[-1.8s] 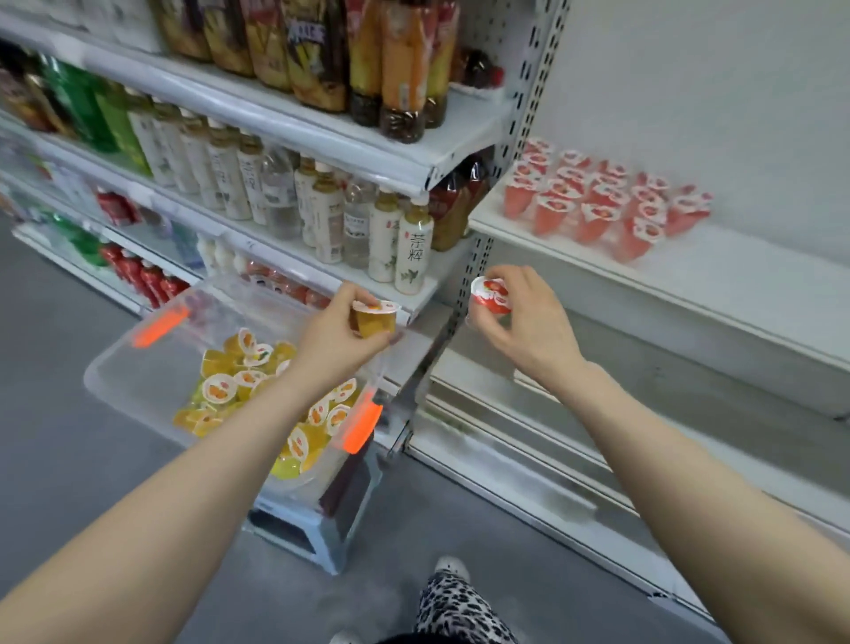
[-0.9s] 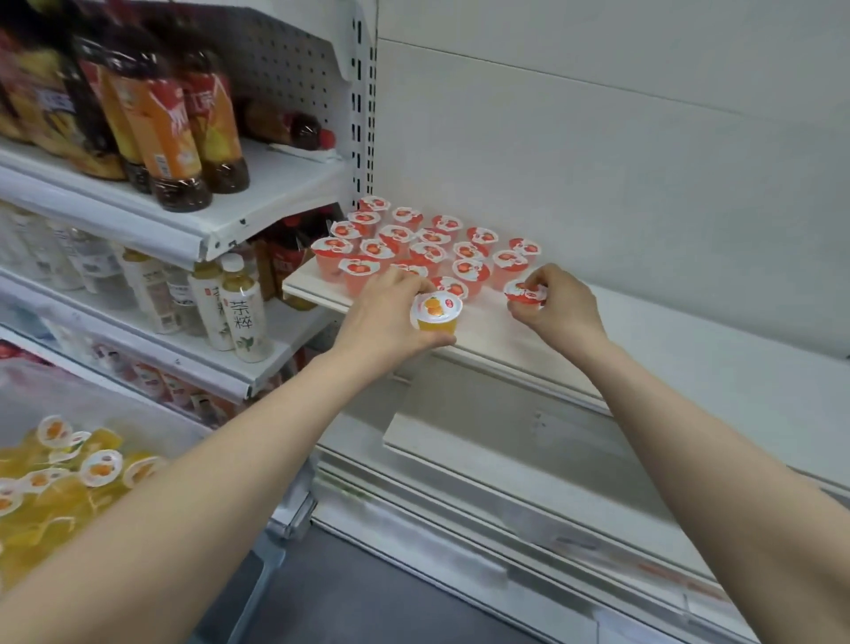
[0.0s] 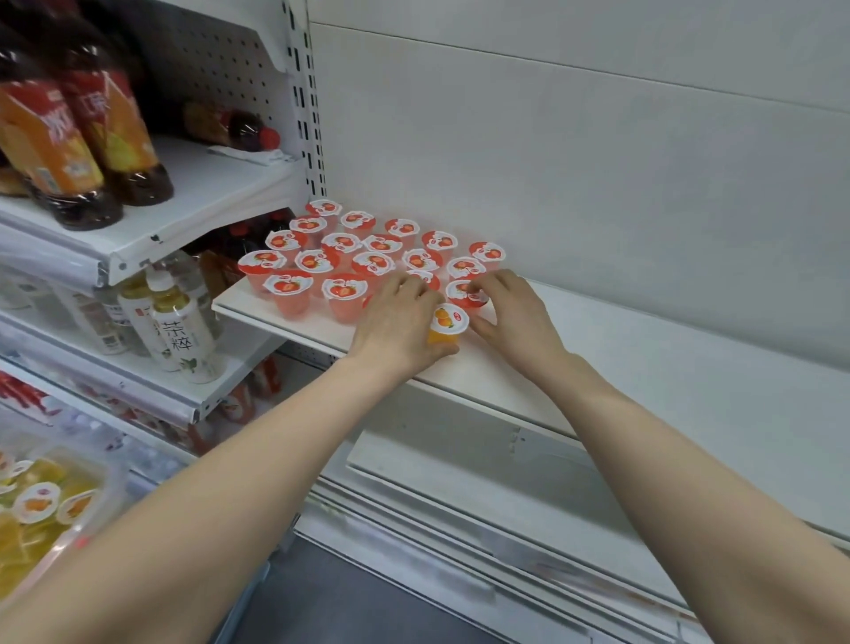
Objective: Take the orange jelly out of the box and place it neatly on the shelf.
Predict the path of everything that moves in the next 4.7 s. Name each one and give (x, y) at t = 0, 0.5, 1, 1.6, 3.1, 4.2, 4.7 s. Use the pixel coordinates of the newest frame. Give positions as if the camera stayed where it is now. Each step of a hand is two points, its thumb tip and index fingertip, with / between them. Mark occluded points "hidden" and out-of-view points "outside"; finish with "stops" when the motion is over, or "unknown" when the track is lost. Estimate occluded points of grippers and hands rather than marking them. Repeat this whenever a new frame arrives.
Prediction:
orange jelly cup: hidden hidden hidden hidden (128, 496) (226, 392) (446, 324)
orange jelly cup: hidden hidden hidden hidden outside outside (215, 369)
left hand: (459, 343)/(439, 299) (441, 337)/(430, 284) (227, 347)/(226, 287) outside outside outside (251, 394)/(247, 350)
right hand: (465, 315)/(470, 291) (494, 319)/(485, 283) (336, 343)/(342, 297) (15, 545)/(8, 498) (24, 516)/(33, 485) (57, 458)/(86, 407) (344, 368)/(379, 318)

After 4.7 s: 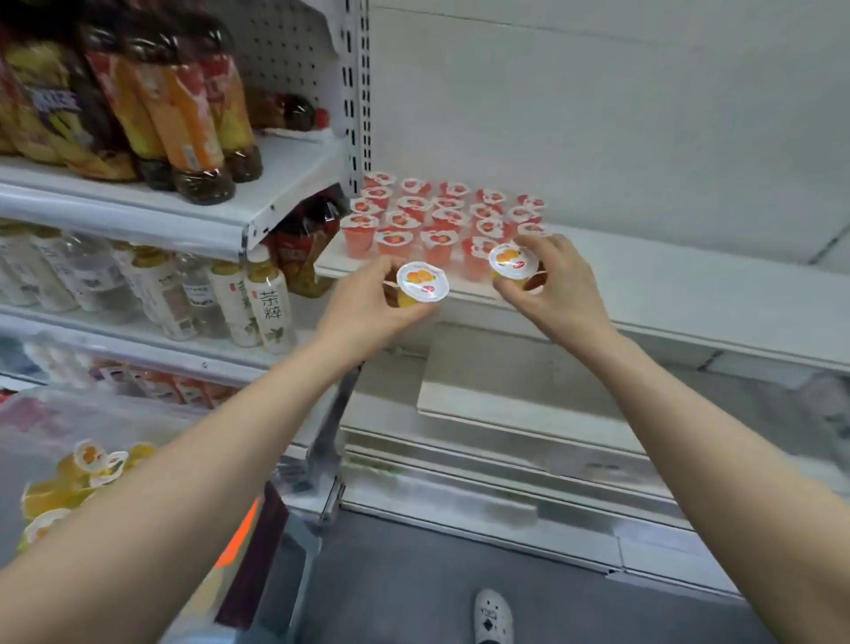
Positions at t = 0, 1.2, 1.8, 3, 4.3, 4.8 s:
orange jelly cup: (513, 264) (577, 214) stops
orange jelly cup: (420, 284) (562, 187) (589, 214) (567, 236) stops
left hand: (439, 305)/(419, 276) (573, 198)/(553, 180) (597, 223)/(568, 210) (524, 213)/(515, 181) (23, 569)/(26, 546) outside/(17, 551)
right hand: (497, 281)/(510, 243) (566, 222)/(571, 205) (595, 224)/(586, 195) (576, 214)/(568, 187) (156, 522)/(137, 492) (151, 546)/(113, 547)

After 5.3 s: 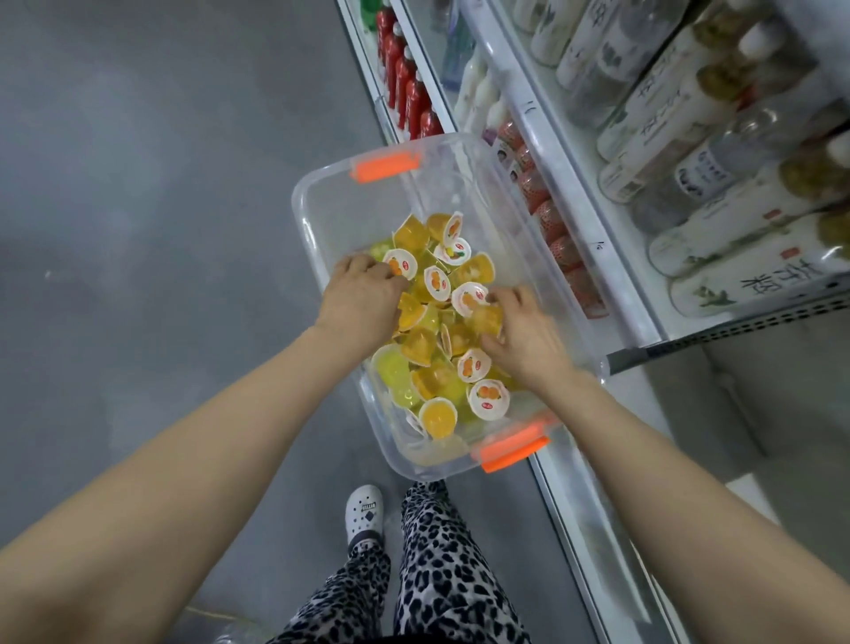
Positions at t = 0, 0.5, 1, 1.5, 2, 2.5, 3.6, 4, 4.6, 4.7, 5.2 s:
orange jelly cup: (486, 319) (490, 335) (533, 325) (727, 405) outside outside outside outside stops
orange jelly cup: hidden hidden (454, 320) (575, 362) outside outside outside outside outside stops
left hand: (395, 306)/(400, 284) (427, 363)/(436, 319) (472, 322)/(469, 292) (597, 416)/(578, 358) outside outside outside outside outside outside (538, 380)/(556, 333)
right hand: (484, 337)/(490, 299) (487, 354)/(488, 309) (510, 336)/(528, 297) (685, 409)/(759, 368) outside outside outside outside outside outside (677, 469)/(710, 425)

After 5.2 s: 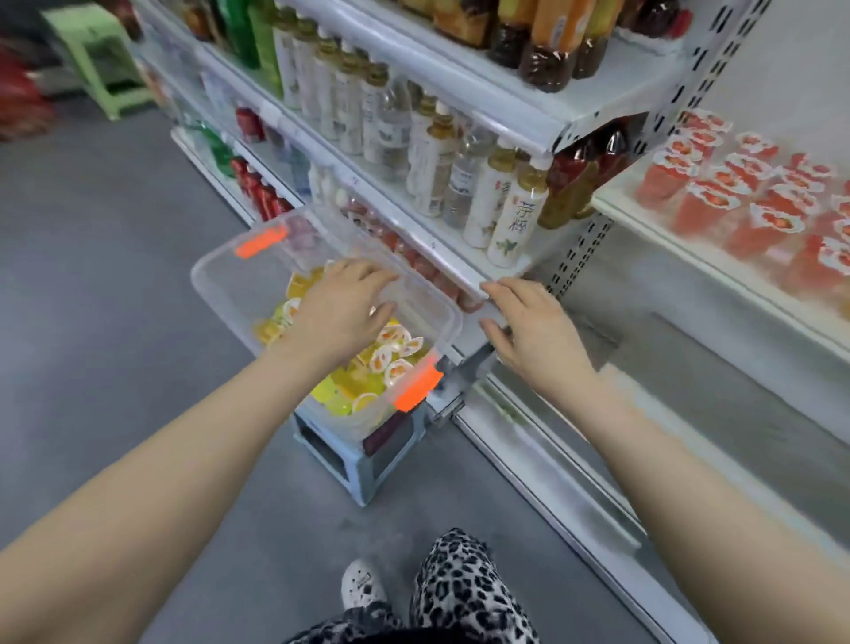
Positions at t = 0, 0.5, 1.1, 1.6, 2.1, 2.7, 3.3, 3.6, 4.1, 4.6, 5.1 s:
orange jelly cup: hidden (357, 307) (353, 311) (379, 318) (414, 296) (659, 334) outside outside outside outside outside
orange jelly cup: hidden hidden hidden (338, 317) (340, 289) (533, 300) outside outside outside outside outside
left hand: (389, 305)/(389, 276) (294, 317)/(295, 300) (300, 320)/(296, 298) (335, 326)/(328, 305) (348, 307)/(336, 271) (550, 330)/(539, 277) outside outside outside outside outside
right hand: (489, 323)/(493, 290) (375, 328)/(365, 304) (360, 323)/(356, 300) (382, 332)/(376, 303) (409, 315)/(416, 280) (638, 342)/(662, 313) outside outside outside outside outside

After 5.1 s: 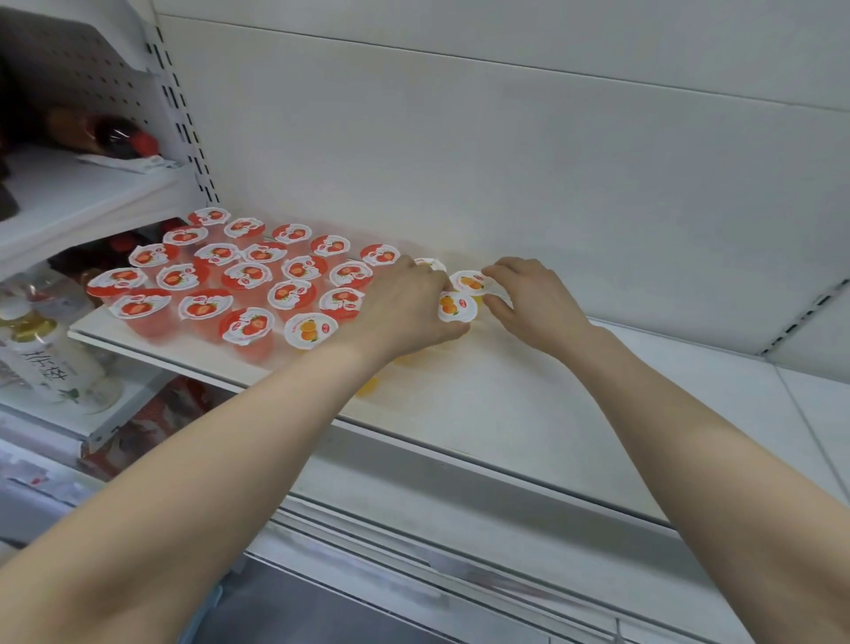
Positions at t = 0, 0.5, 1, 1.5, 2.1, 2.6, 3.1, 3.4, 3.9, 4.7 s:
left hand: (467, 320)/(440, 306) (467, 326)/(445, 299) (380, 299)/(376, 256) outside outside outside outside outside outside outside
right hand: (491, 297)/(486, 275) (500, 291)/(499, 265) (451, 294)/(451, 264) (115, 361)/(134, 314) outside outside outside outside outside outside

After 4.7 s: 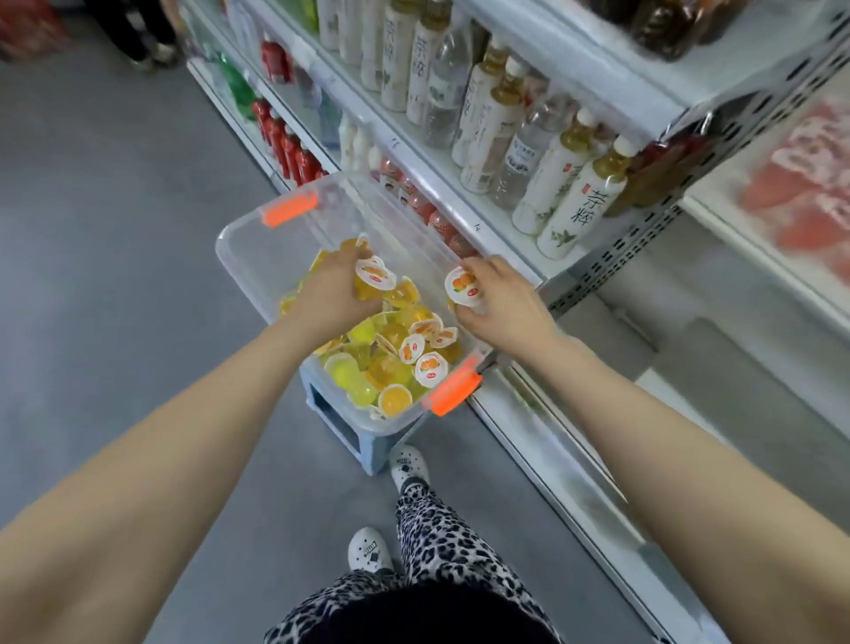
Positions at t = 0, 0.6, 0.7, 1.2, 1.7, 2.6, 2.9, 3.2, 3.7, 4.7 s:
orange jelly cup: (464, 287) outside outside outside outside outside outside outside outside hidden
orange jelly cup: (373, 277) (671, 314) (754, 329) outside outside outside outside outside outside hidden
left hand: (381, 303)/(368, 255) (684, 355)/(686, 299) (775, 373)/(773, 305) outside outside outside outside outside outside (305, 280)/(299, 260)
right hand: (458, 307)/(462, 267) (814, 372)/outside outside outside outside outside outside outside outside (393, 271)/(377, 245)

